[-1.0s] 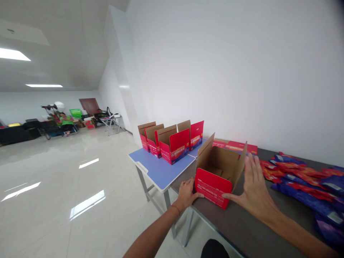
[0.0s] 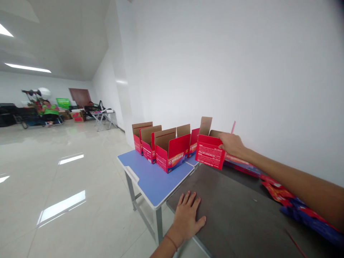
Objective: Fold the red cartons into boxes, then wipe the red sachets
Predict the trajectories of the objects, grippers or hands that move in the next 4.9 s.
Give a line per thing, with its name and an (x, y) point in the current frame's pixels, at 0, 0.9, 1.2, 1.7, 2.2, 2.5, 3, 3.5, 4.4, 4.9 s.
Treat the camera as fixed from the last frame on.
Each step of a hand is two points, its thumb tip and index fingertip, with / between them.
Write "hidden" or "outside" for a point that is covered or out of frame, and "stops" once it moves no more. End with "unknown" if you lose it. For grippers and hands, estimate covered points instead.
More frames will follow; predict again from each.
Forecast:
red cardboard carton: (213, 147) (203, 138) (199, 140) stops
left hand: (207, 220)/(202, 199) (204, 224)/(202, 201) (198, 215)/(201, 202) (197, 213)/(199, 204) (203, 224)/(200, 200) (203, 216)/(200, 198) (201, 213)/(199, 197) unknown
right hand: (221, 145)/(220, 141) (205, 137)/(203, 137) (201, 139)/(199, 138) (197, 143)/(195, 142) (215, 174)/(211, 175) (241, 213)/(239, 218) (236, 210)/(234, 215) (235, 209)/(234, 215) (235, 210)/(233, 218) (237, 211)/(235, 218)

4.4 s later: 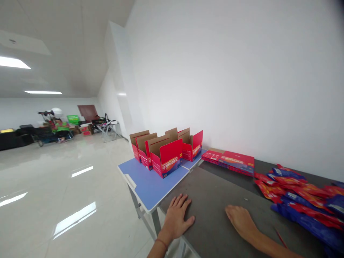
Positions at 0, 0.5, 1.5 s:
right hand: (229, 211)/(228, 219) (231, 212)/(229, 219) (238, 169)/(233, 165)

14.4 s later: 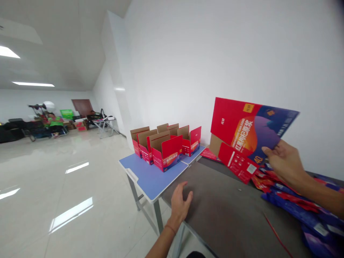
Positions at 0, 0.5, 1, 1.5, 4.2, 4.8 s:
red cardboard carton: (246, 138) (247, 188) (238, 197) (241, 189) outside (242, 253)
left hand: (192, 192)/(188, 183) (204, 200)/(190, 192) (190, 187)/(190, 184) (189, 167)/(192, 175) (205, 197)/(222, 201) unknown

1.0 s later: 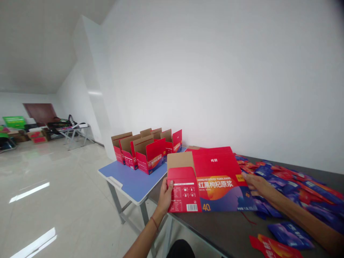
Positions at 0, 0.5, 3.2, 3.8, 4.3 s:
red cardboard carton: (209, 181) (210, 174) (221, 222) (214, 223) hidden
left hand: (173, 181)/(173, 179) (171, 164)/(175, 171) (183, 183)/(196, 185) unknown
right hand: (242, 171)/(240, 178) (235, 178)/(237, 175) unknown

